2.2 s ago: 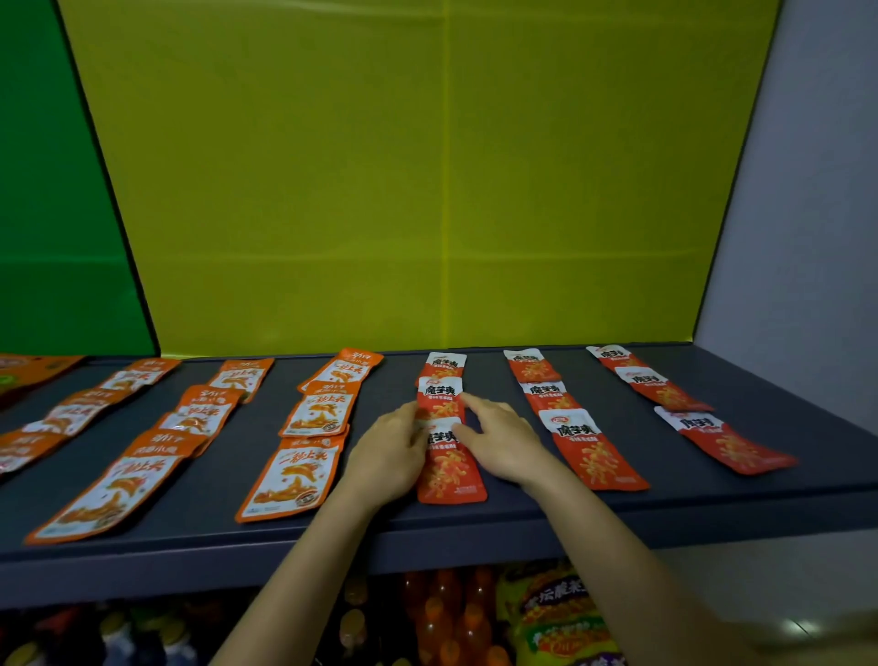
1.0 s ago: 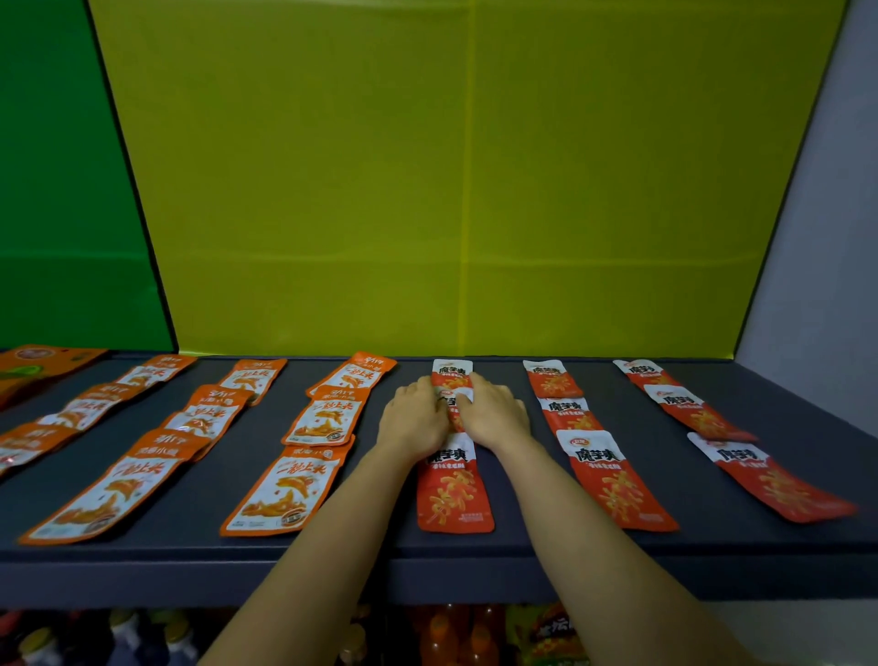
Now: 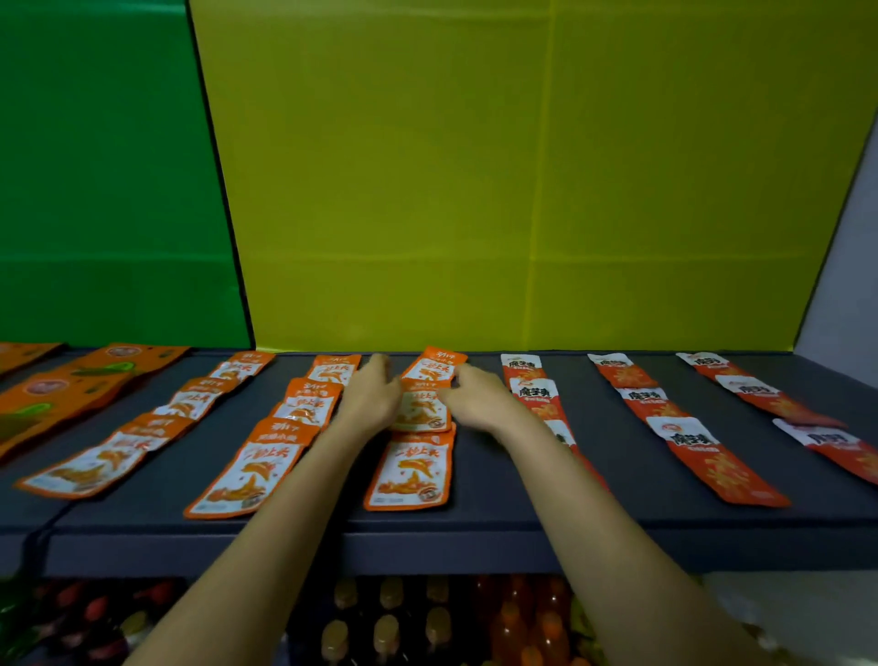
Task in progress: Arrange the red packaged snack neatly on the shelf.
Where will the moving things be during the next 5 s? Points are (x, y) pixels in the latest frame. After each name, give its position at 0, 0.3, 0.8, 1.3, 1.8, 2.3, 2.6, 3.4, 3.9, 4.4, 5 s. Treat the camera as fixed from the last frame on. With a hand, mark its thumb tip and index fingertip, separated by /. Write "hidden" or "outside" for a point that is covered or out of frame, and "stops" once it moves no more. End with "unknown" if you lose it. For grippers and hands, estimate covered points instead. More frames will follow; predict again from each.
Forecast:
small orange and white snack packet: (103, 461) (103, 461) (103, 461) (103, 461) (103, 461) (103, 461) (103, 461) (103, 461) (103, 461) (103, 461) (125, 463)
left hand: (392, 377)/(385, 369) (412, 385)/(398, 382) (407, 392)/(403, 389) (401, 435)/(392, 397) (424, 439)/(404, 399) (263, 411)/(253, 387) (265, 411)/(258, 390) (292, 402)/(296, 388) (252, 438)/(266, 408) (243, 430)/(251, 403) (124, 419)/(145, 415)
right hand: (443, 385)/(447, 384) (433, 395)/(447, 393) (432, 392)/(440, 390) (447, 426)/(453, 404) (438, 428)/(446, 401) (333, 400)/(345, 377) (301, 403)/(324, 397) (316, 395)/(337, 378) (298, 430)/(308, 401) (300, 421)/(316, 393) (152, 420)/(179, 411)

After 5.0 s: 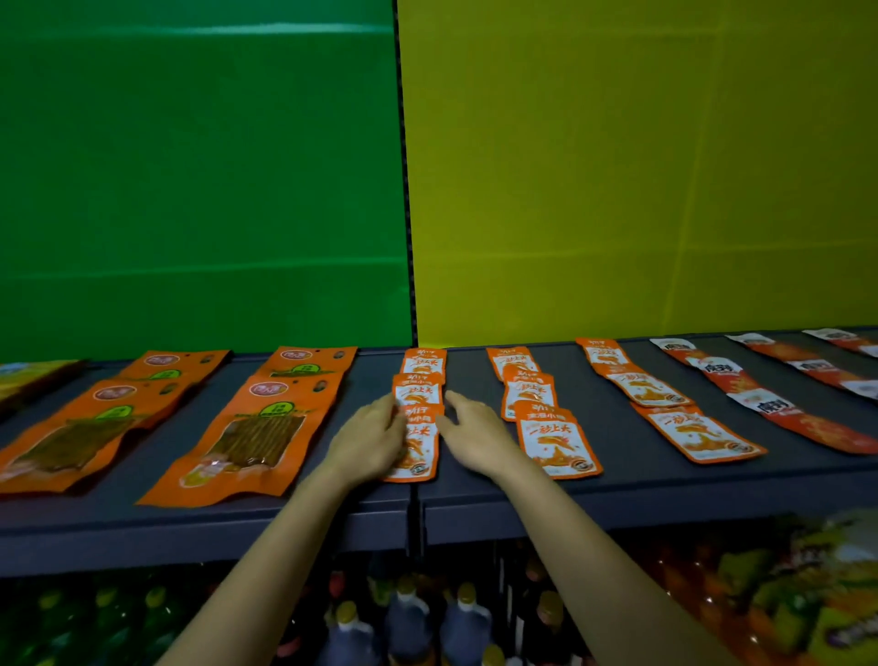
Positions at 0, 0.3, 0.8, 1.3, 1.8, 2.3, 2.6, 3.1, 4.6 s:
large orange snack stick pouch: (80, 437) (80, 437) (80, 437) (80, 437) (80, 437) (80, 437) (80, 437) (80, 437) (108, 441)
left hand: (402, 406)/(398, 405) (411, 413)/(407, 413) (433, 420)/(402, 399) (446, 432)/(413, 403) (415, 382)/(400, 375) (415, 383)/(400, 371) (399, 367)/(394, 353) (230, 378)/(225, 361) (45, 411)/(50, 392)
right hand: (433, 406)/(432, 399) (435, 413)/(432, 391) (435, 408)/(438, 385) (437, 405)/(440, 382) (436, 379)/(446, 372) (436, 378)/(444, 366) (437, 376)/(443, 358) (309, 390)/(318, 386) (100, 413)/(132, 396)

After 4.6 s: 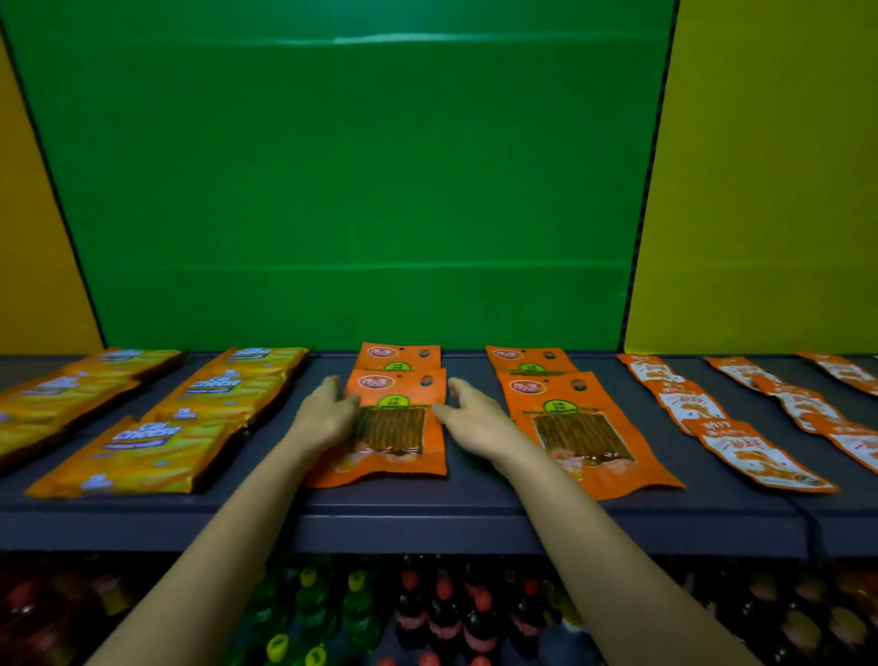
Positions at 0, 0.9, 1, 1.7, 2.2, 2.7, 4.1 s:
large orange snack stick pouch: (387, 427) (406, 432) (401, 430) (410, 432) stops
yellow Cal Cheese wafer pack: (137, 456) (137, 456) (137, 456) (201, 456) (192, 457) (181, 453) (121, 456)
left hand: (356, 395)/(339, 377) (365, 409)/(357, 380) (351, 391)/(347, 369) (142, 407)/(157, 389) (146, 428)/(163, 386) (145, 417)/(157, 384) outside
right hand: (433, 400)/(435, 385) (435, 408)/(447, 383) (434, 397)/(442, 368) (216, 413)/(242, 390) (212, 426)/(228, 390) (221, 420)/(235, 393) (10, 415)/(47, 392)

